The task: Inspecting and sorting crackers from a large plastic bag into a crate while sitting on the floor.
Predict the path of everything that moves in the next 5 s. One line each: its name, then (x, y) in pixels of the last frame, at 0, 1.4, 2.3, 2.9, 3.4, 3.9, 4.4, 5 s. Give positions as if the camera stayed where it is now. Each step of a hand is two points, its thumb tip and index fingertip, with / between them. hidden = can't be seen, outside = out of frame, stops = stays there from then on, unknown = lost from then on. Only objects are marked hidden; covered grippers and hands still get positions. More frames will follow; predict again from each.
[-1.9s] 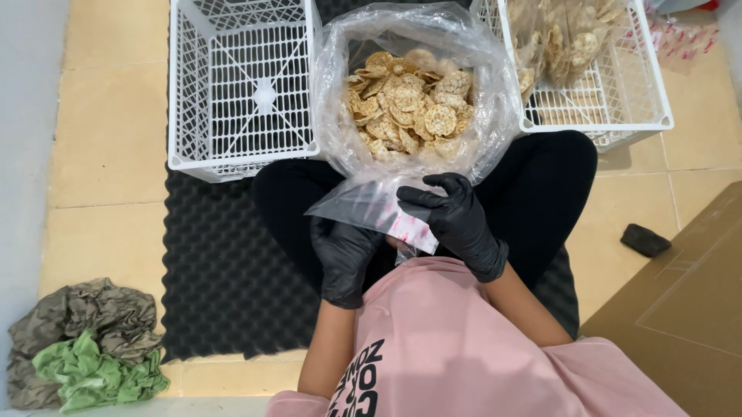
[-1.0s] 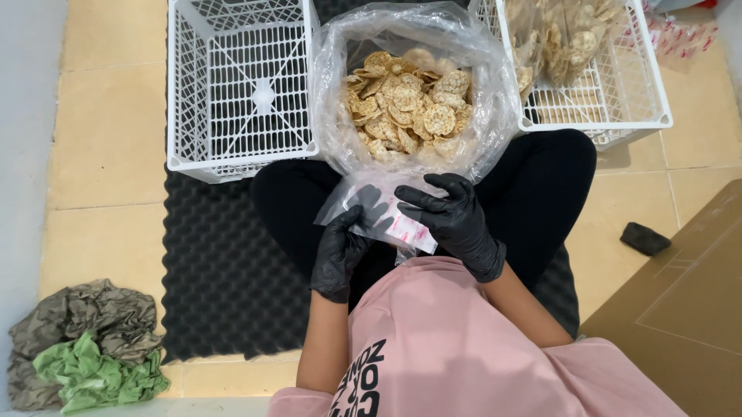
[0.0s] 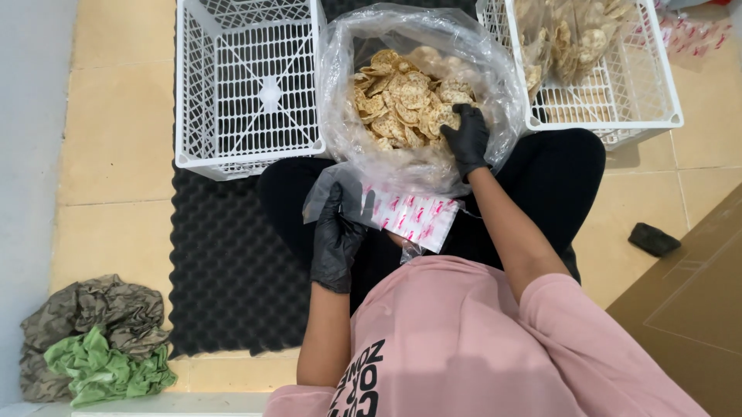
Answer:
small clear plastic bag: (341, 198) (375, 202) (402, 205) (332, 189) stops
round pale cracker: (444, 119) (410, 188) (376, 202) (336, 197) (333, 194) (330, 195) (329, 201) (331, 202)
stacked golden crackers: (457, 91) (457, 91) (457, 91) (457, 91) (457, 91) (454, 89) (445, 90) (435, 107)
left hand: (337, 186)/(343, 188) (381, 201)/(373, 194) (355, 203)/(379, 185) (324, 198)/(330, 194) (323, 198)/(328, 197) (321, 198)/(328, 196) (319, 201)/(325, 195) (320, 196)/(324, 188)
right hand: (441, 127)/(454, 110) (439, 189)/(444, 181) (426, 209)/(428, 197) (464, 133)/(463, 139) (425, 132)/(424, 102) (443, 106)/(456, 79) (434, 102)/(449, 72) (431, 110)/(435, 98)

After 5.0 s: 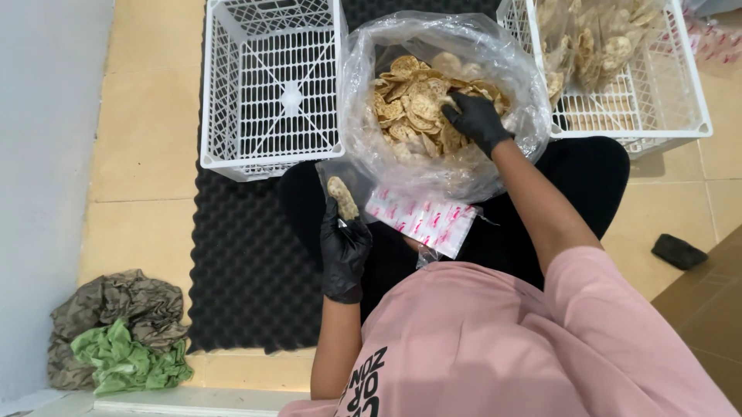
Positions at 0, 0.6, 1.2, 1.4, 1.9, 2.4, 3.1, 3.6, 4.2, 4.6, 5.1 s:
small clear plastic bag: (344, 189) (347, 184) (352, 187) (406, 186) (423, 191) (423, 201) (424, 207) (420, 208) (417, 211) (376, 203) (339, 198)
round pale cracker: (342, 198) (344, 191) (353, 192) (364, 193) (379, 198) (381, 203) (388, 207) (386, 208) (381, 209) (365, 207) (331, 205)
stacked golden crackers: (446, 104) (482, 134) (498, 174) (468, 207) (429, 212) (413, 218) (417, 223) (408, 224) (397, 219) (381, 213) (346, 207)
left hand: (332, 193)/(336, 185) (335, 191)/(339, 188) (343, 187)/(346, 180) (352, 189)/(358, 183) (363, 190)/(374, 184) (370, 195)/(380, 188) (373, 198)/(386, 194) (371, 202)/(387, 192) (369, 204)/(394, 192) (358, 209)/(369, 196) (322, 210)/(330, 197)
right hand: (445, 109)/(449, 96) (476, 128)/(493, 110) (501, 156)/(522, 153) (463, 173)/(475, 162) (449, 188)/(461, 180) (457, 210)/(442, 195) (460, 225)/(454, 214) (460, 225)/(431, 200) (454, 232)/(444, 219) (443, 208)/(437, 187) (449, 131)/(444, 113)

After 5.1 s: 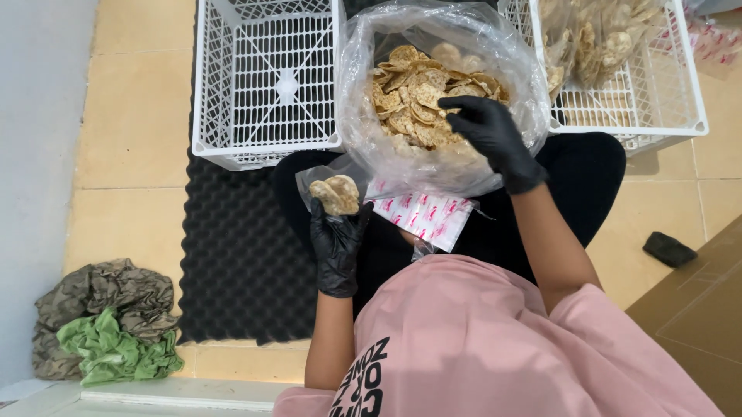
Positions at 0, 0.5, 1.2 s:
right hand: (447, 121)/(442, 103) (422, 125)/(425, 115) (443, 122)/(438, 105)

